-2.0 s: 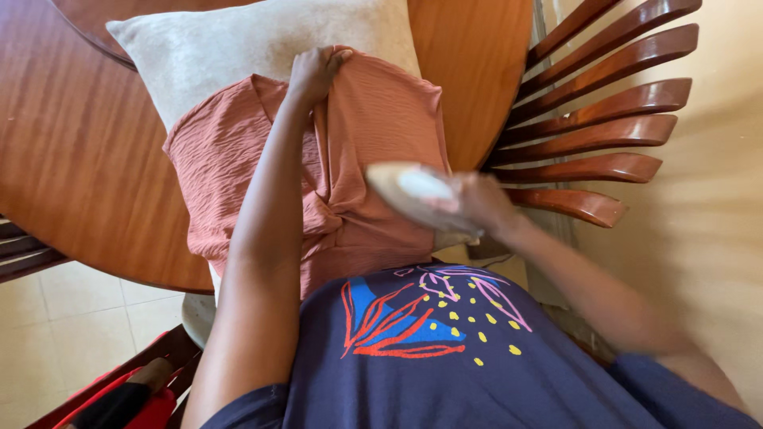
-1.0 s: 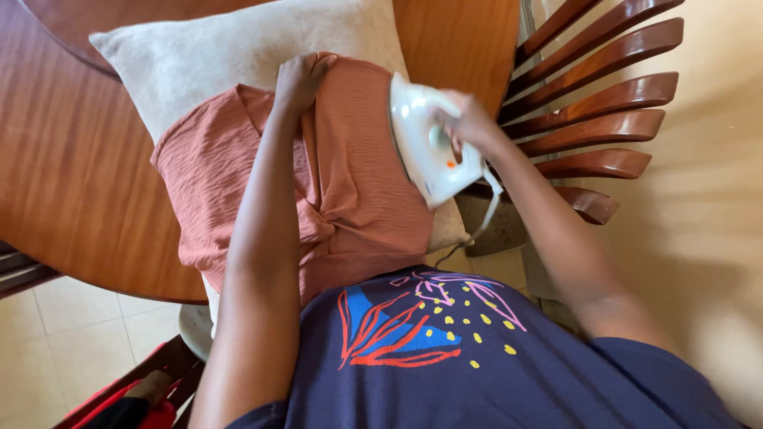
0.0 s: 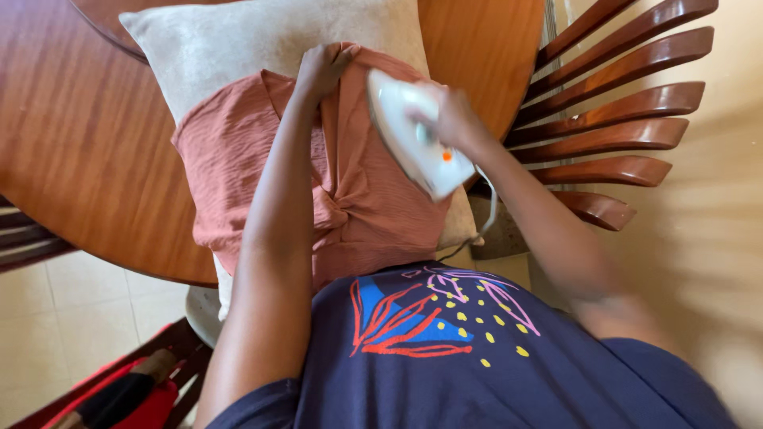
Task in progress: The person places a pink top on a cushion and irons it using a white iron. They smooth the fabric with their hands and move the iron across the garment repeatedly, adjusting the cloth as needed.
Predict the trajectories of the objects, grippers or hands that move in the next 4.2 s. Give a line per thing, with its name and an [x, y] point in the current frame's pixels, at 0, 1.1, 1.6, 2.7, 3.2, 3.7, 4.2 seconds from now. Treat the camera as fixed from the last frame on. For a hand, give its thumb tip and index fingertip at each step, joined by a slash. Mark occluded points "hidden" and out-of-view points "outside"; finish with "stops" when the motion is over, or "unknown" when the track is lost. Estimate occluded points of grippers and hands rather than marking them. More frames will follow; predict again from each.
white iron: [417, 133] [410, 124] [418, 208] [541, 208] [572, 198] [535, 143] [394, 170]
pink top: [322, 170] [323, 166] [324, 168] [338, 173] [335, 143] [340, 155] [337, 144]
left hand: [355, 50]/[352, 52] [346, 53]/[333, 58] [346, 54]/[338, 59] [419, 80]/[408, 62] [433, 218]/[440, 179] [418, 197]/[417, 172] [282, 42]/[272, 46]
right hand: [411, 120]/[416, 96] [397, 115]/[402, 86] [427, 223]/[423, 185] [555, 211]/[571, 185] [596, 200]/[610, 172] [555, 149]/[569, 100] [382, 162]/[374, 131]

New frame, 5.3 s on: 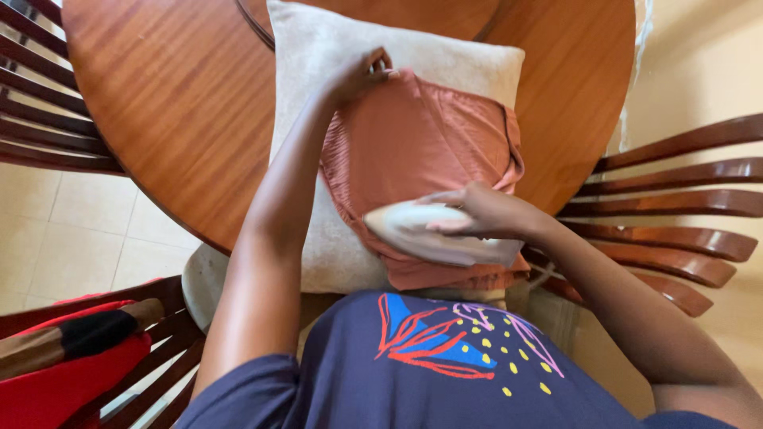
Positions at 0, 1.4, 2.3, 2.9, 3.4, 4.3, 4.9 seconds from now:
white iron: [439, 232] [367, 157] [374, 176] [415, 132] [407, 149] [385, 152] [367, 188]
pink top: [423, 173] [412, 188] [416, 183] [412, 180] [416, 181] [422, 177] [426, 186]
left hand: [384, 56]/[373, 61] [287, 121]/[293, 121] [286, 120]/[293, 125] [289, 119]/[294, 128] [288, 116]/[293, 126] [291, 115]/[300, 122] [294, 122]/[296, 134]
right hand: [427, 230]/[407, 198] [349, 150]/[346, 124] [373, 158]/[361, 142] [398, 122]/[405, 96] [396, 120]/[399, 100] [375, 145]/[374, 114] [352, 183]/[334, 155]

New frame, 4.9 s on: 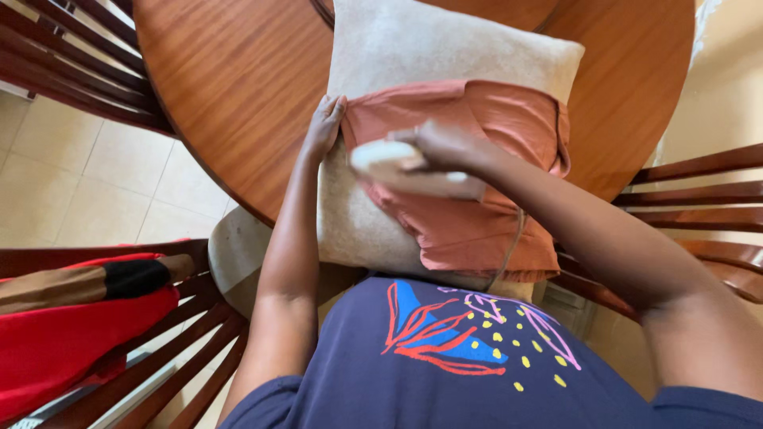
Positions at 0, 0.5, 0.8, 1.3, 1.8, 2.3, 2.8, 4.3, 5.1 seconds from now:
white iron: [414, 169] [412, 162] [414, 184] [447, 139] [449, 147] [428, 181] [412, 206] [535, 222] [491, 214]
pink top: [465, 176] [463, 173] [462, 172] [460, 170] [459, 169] [460, 165] [458, 165] [465, 161] [473, 153]
left hand: [344, 99]/[343, 113] [339, 100]/[344, 110] [340, 102]/[343, 107] [341, 98]/[346, 102] [341, 99]/[348, 104] [339, 97]/[348, 103] [338, 96]/[345, 102] [456, 46]/[442, 53] [433, 47]/[412, 57]
right hand: [400, 163]/[385, 133] [401, 156]/[390, 128] [402, 172]/[387, 150] [440, 122]/[440, 94] [444, 136]/[444, 105] [421, 168]/[411, 142] [405, 206]/[388, 181] [533, 221]/[539, 190] [489, 226]/[484, 195]

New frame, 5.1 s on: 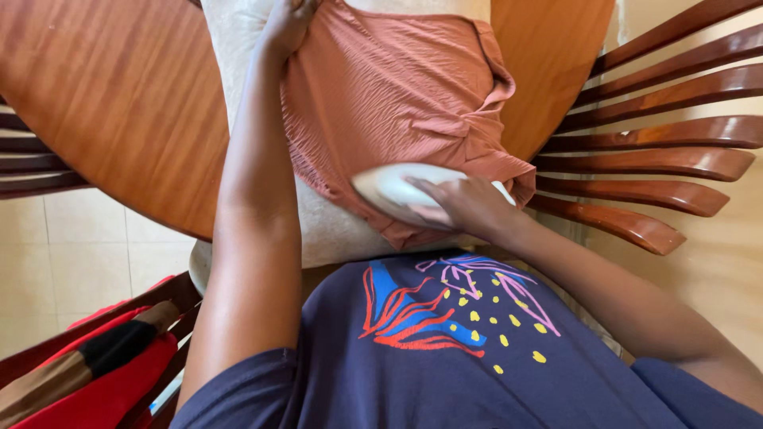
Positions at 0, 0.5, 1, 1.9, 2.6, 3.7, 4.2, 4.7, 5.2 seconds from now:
white iron: [423, 198] [414, 193] [488, 222] [392, 212] [428, 208] [337, 185] [432, 224] [368, 230] [351, 161]
pink top: [399, 122] [392, 114] [390, 128] [377, 132] [366, 131] [373, 128] [373, 125] [363, 126] [371, 135]
left hand: [312, 12]/[293, 31] [308, 8]/[286, 30] [271, 45]/[257, 71] [249, 59]/[256, 72] [238, 62]/[251, 67] [230, 65]/[234, 68] [235, 69]/[239, 71] [228, 67]/[234, 71] [230, 64]/[238, 64]
right hand: [423, 213]/[412, 178] [409, 213]/[394, 174] [495, 241]/[483, 189] [387, 233]/[374, 192] [435, 229]/[415, 200] [322, 203]/[308, 164] [431, 258]/[407, 226] [350, 247]/[330, 231] [351, 190]/[335, 155]

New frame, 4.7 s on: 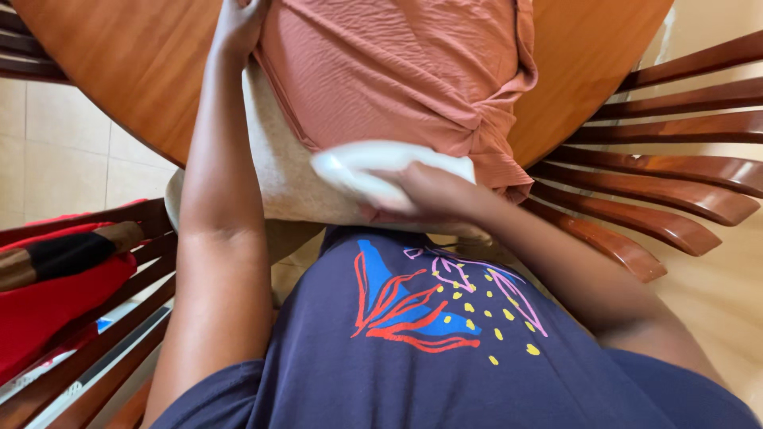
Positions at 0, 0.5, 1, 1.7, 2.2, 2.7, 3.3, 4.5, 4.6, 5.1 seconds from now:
white iron: [391, 179] [385, 110] [417, 172] [379, 106] [396, 97] [424, 172] [404, 184] [437, 171] [476, 182] [538, 164]
left hand: outside outside outside outside/[290, 1] outside/[293, 0] outside/[295, 2] outside [287, 29]/outside [339, 136]/[307, 107] [345, 198]/[337, 195]
right hand: [371, 191]/[351, 172] [377, 139]/[369, 100] [409, 186]/[404, 149] [367, 86]/[362, 58] [387, 102]/[381, 70] [424, 187]/[425, 150] [400, 213]/[382, 174] [429, 196]/[437, 166] [472, 194]/[477, 172] [545, 175]/[562, 137]

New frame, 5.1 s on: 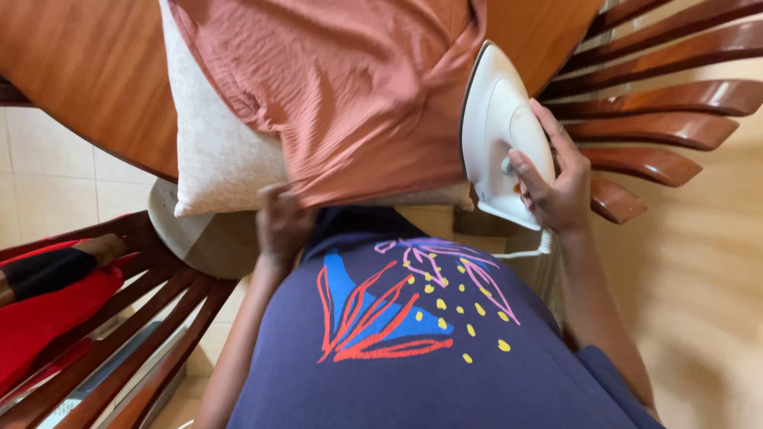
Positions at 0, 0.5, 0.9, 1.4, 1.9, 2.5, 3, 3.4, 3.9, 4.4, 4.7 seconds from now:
white iron: [504, 143] [458, 182] [423, 183] [403, 196] [514, 193] [516, 126] [363, 116] [352, 114] [319, 116] [427, 142] [348, 121]
pink top: [352, 74] [356, 75] [354, 69] [381, 72] [374, 2] outside [312, 2] [303, 6] [307, 13] [311, 30] [317, 21]
left hand: [311, 197]/[301, 196] [277, 167]/[280, 171] [274, 167]/[279, 174] [253, 19]/outside outside [280, 74]/[255, 56] [220, 104]/[208, 107] [196, 112]/[201, 106] [202, 127]/[201, 130] [200, 132]/[206, 132] [206, 133]/[213, 138]
right hand: [512, 156]/[529, 109] [464, 215]/[446, 174] [413, 220]/[402, 175] [403, 238]/[383, 197] [515, 219]/[530, 178] [516, 138]/[539, 93] [351, 134]/[340, 90] [348, 123]/[337, 80] [308, 126]/[290, 82] [415, 146]/[406, 102] [344, 137]/[328, 93]

